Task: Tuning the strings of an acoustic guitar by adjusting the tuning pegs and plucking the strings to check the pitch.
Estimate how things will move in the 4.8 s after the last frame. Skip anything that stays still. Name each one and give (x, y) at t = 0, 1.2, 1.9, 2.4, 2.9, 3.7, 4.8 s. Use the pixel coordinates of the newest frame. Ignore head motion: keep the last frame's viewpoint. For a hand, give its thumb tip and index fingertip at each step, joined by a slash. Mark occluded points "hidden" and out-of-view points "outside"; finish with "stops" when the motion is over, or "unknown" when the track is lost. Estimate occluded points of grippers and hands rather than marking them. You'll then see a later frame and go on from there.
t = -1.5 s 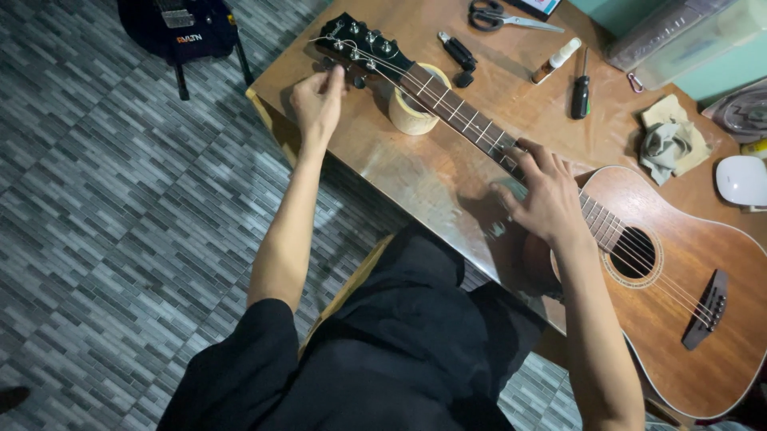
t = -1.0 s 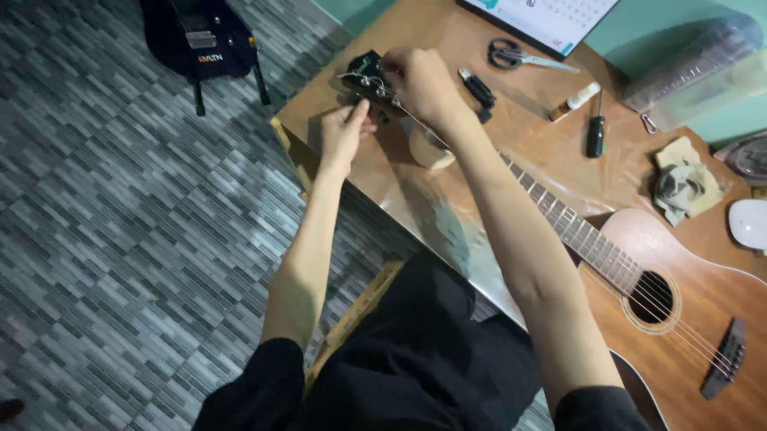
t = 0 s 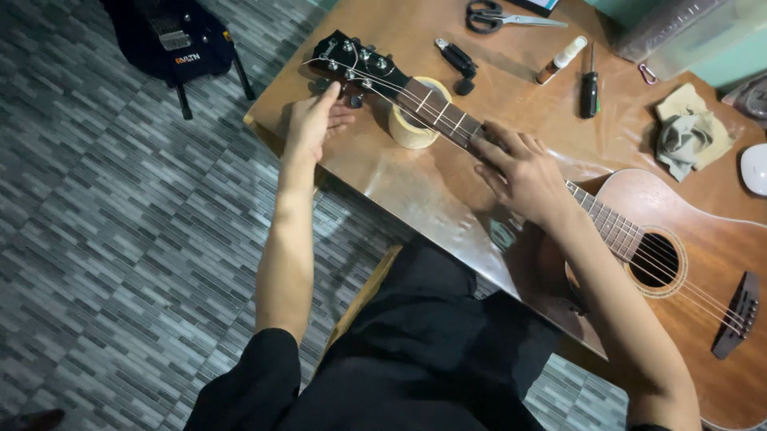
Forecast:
left hand: (331, 83)/(342, 102) (331, 99)/(329, 89) (318, 86)/(336, 104) (321, 87)/(335, 101) (318, 85)/(334, 103) (334, 96)/(324, 87) (330, 86)/(341, 101)
right hand: (477, 165)/(477, 144) (508, 209)/(515, 169) (515, 209)/(522, 173) (515, 208)/(520, 172) (514, 209)/(518, 171) (514, 211)/(529, 159) (514, 211)/(528, 161)

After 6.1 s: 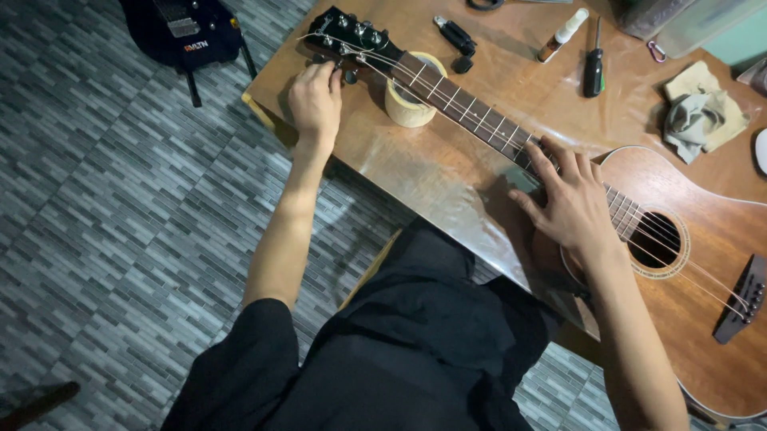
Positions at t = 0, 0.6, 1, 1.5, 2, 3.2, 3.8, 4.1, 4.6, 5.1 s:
left hand: (337, 72)/(332, 61) (331, 61)/(340, 81) (326, 66)/(334, 73) (338, 64)/(335, 66) (333, 67)/(337, 73) (325, 61)/(339, 78) (333, 65)/(340, 76) (334, 78)/(331, 67) stops

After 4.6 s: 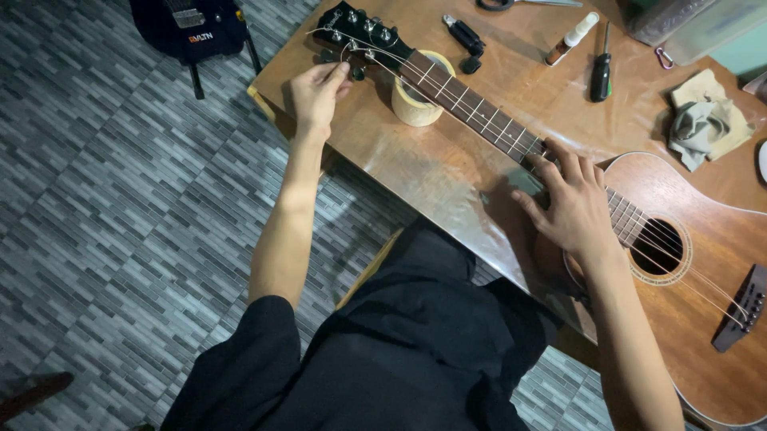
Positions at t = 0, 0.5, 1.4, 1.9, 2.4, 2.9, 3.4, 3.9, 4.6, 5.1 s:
left hand: (347, 71)/(343, 63) (343, 68)/(339, 60) (345, 71)/(340, 62) (341, 73)/(338, 63) (344, 72)/(343, 60) (346, 72)/(339, 61) (345, 72)/(341, 61) (327, 63)/(327, 59) (328, 63)/(321, 54) (330, 61)/(328, 59)

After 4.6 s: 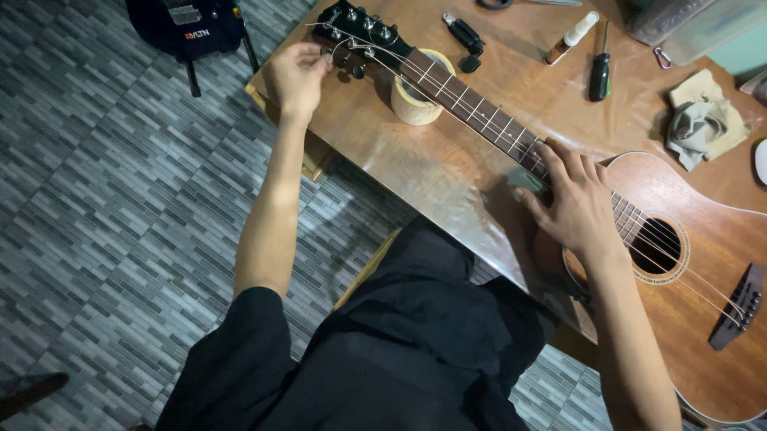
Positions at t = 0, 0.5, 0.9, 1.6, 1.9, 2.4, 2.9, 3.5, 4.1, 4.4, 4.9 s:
left hand: (326, 60)/(319, 50) (328, 58)/(327, 56) (322, 50)/(326, 54) (323, 54)/(324, 57) (327, 49)/(323, 44) (327, 53)/(326, 46) (312, 58)/(318, 53) (322, 48)/(332, 61) (327, 60)/(327, 56) (310, 42)/(320, 59) (307, 46)/(321, 60)
right hand: (518, 190)/(538, 145) (517, 192)/(534, 149) (518, 191)/(534, 152) (548, 181)/(552, 171) (547, 182)/(551, 176) (548, 181)/(554, 165) (547, 183)/(547, 168) stops

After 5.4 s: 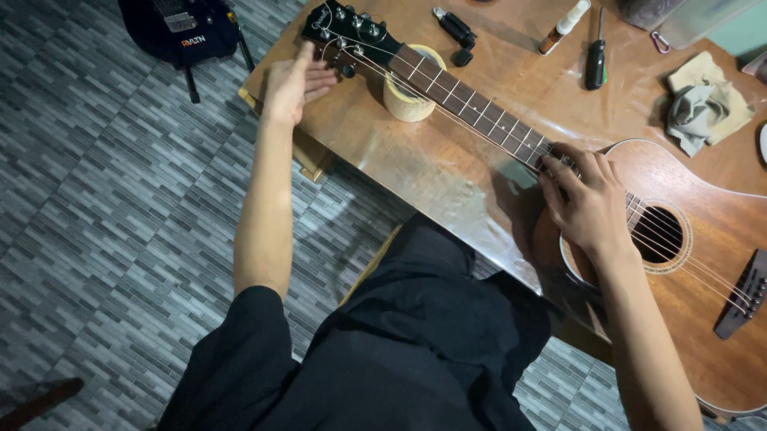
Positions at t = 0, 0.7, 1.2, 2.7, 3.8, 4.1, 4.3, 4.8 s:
left hand: (312, 48)/(324, 64) (320, 58)/(316, 44) (321, 62)/(316, 53) (320, 58)/(314, 46) (310, 67)/(312, 53) (324, 63)/(319, 59) (314, 73)/(313, 54) (320, 58)/(316, 48)

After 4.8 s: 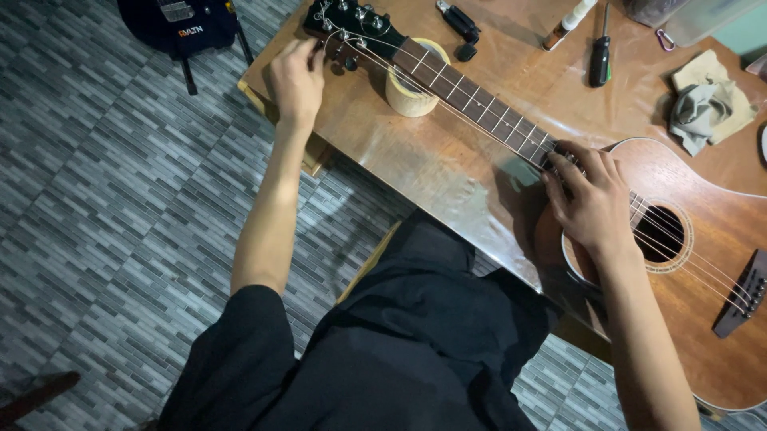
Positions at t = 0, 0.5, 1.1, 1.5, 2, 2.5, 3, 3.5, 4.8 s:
left hand: (321, 50)/(317, 39) (322, 48)/(318, 41) (323, 53)/(319, 45) (313, 48)/(323, 54) (294, 39)/(306, 49) (302, 42)/(308, 42) (310, 37)/(315, 44) (301, 35)/(316, 50) (320, 50)/(313, 42)

